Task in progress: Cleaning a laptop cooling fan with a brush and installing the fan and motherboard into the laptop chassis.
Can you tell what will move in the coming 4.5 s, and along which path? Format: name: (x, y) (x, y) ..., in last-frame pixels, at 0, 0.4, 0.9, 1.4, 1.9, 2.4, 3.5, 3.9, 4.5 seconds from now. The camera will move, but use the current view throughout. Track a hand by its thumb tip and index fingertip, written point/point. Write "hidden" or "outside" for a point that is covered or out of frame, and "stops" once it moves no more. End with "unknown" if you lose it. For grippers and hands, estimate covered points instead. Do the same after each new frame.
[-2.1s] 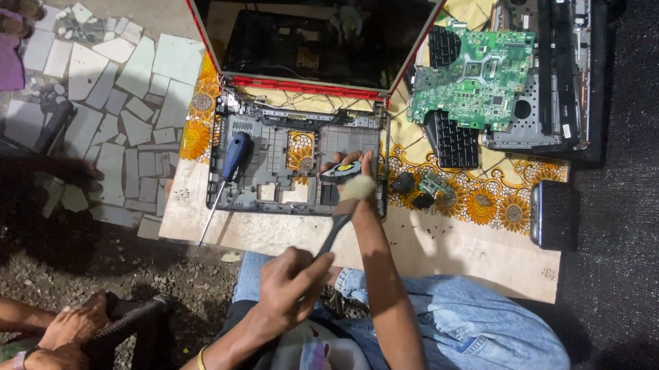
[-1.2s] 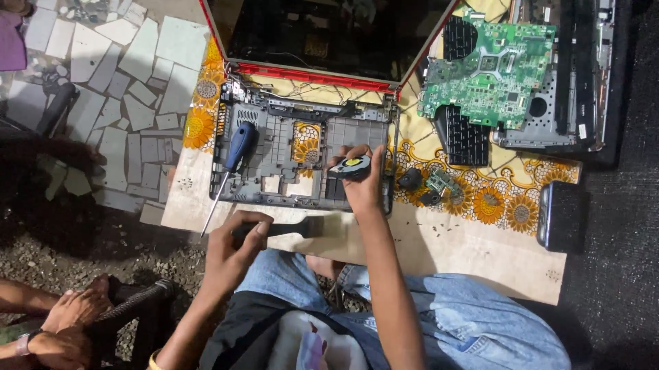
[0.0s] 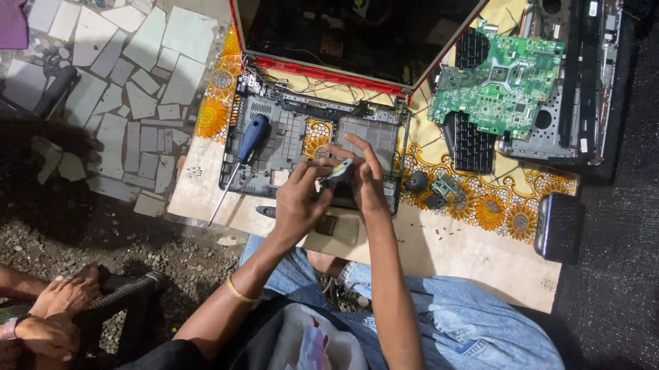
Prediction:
laptop cooling fan with yellow sticker: (338, 172) (233, 155) (272, 158) (286, 155) (320, 163) (327, 166) (258, 118) (259, 116) (257, 111)
blue-handled screwdriver: (239, 162) (239, 162) (239, 162) (276, 153) (320, 171) stops
left hand: (331, 187)/(330, 174) (239, 165)/(232, 157) (272, 166)/(260, 159) (286, 165)/(276, 155) (310, 178)/(317, 170) (314, 188)/(315, 149) (261, 146)/(244, 96) (256, 142)/(245, 95) (237, 130)/(242, 108)
right hand: (369, 165)/(347, 134) (372, 156)/(343, 137) (364, 153)/(341, 142) (358, 153)/(341, 144) (348, 159)/(336, 148) stops

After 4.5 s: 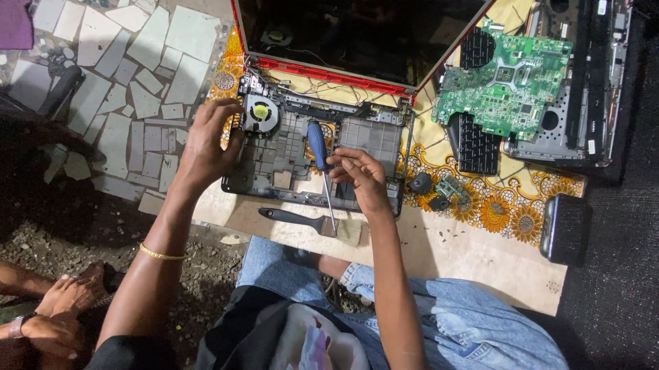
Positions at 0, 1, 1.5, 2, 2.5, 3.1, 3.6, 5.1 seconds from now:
left hand: (240, 132)/(246, 110) (273, 128)/(262, 121) (277, 124)/(264, 117) (272, 135)/(260, 112) (238, 156)/(229, 138) (262, 129)/(259, 127) (261, 125)/(260, 125) (254, 143)/(245, 122)

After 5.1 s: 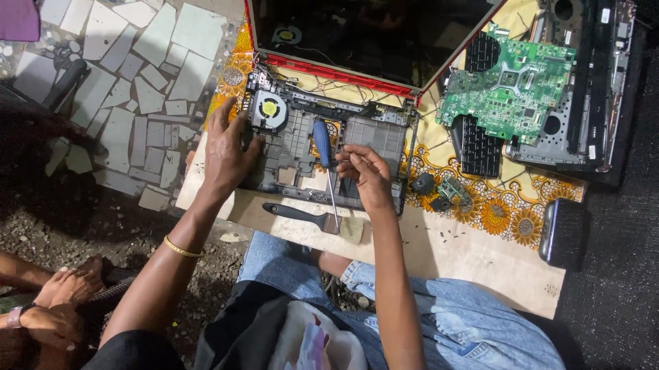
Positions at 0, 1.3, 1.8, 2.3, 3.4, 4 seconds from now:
blue-handled screwdriver: (327, 169) (327, 169) (327, 169) (333, 168) (341, 133) (341, 135)
left hand: (259, 138)/(251, 117) (242, 152)/(236, 144) stops
right hand: (354, 155)/(346, 146) (359, 153)/(348, 146) (422, 156)/(412, 149) (319, 188)/(338, 171) (385, 139)/(386, 134) (537, 162)/(537, 169)

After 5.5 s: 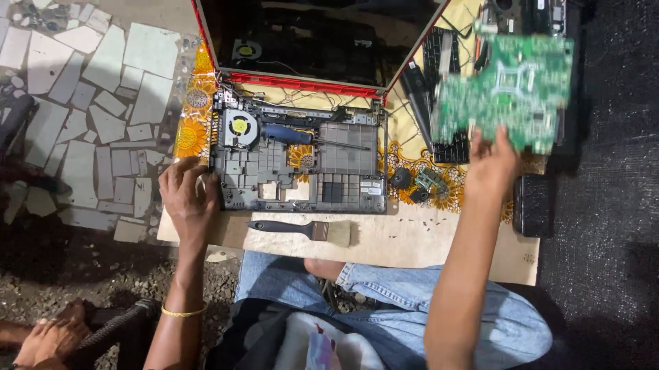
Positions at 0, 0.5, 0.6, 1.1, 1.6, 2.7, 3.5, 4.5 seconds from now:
green laptop motherboard: (505, 89) (315, 151) (303, 150) (302, 155) (302, 155) (302, 145) (310, 139) (319, 139)
left hand: (216, 174)/(208, 170) (216, 175)/(210, 172) (216, 174)/(210, 171) (216, 172)/(207, 169) (212, 170)/(205, 163) (247, 147)/(242, 130) (263, 99)/(260, 82) (227, 188)/(231, 181)
right hand: (504, 129)/(507, 134) (336, 181)/(346, 189) (320, 179)/(326, 183) (357, 189)/(350, 183) (405, 178)/(411, 160) (351, 195)/(359, 173) (350, 196)/(360, 176) (401, 181)/(401, 167)

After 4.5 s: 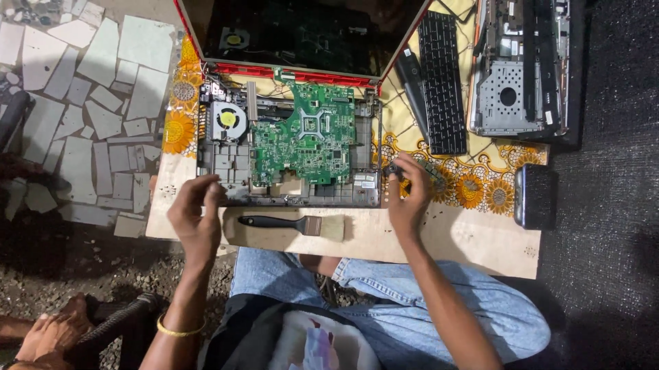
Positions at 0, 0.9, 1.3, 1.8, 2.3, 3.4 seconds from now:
small black laptop speaker: (394, 170) (371, 204) (353, 212) (222, 194) (218, 192) (229, 193)
small black laptop speaker: hidden (405, 185) (405, 188) (385, 194) (375, 194) (375, 191)
left hand: (213, 185)/(218, 177) (374, 213)/(370, 189) (350, 218)/(358, 198) (215, 194)/(212, 170) (216, 206)/(203, 180) (223, 205)/(229, 180)
right hand: (394, 173)/(394, 159) (362, 213)/(385, 185) (380, 186)/(396, 166) (366, 197)/(370, 188) (359, 198)/(357, 187) (363, 194)/(364, 182)

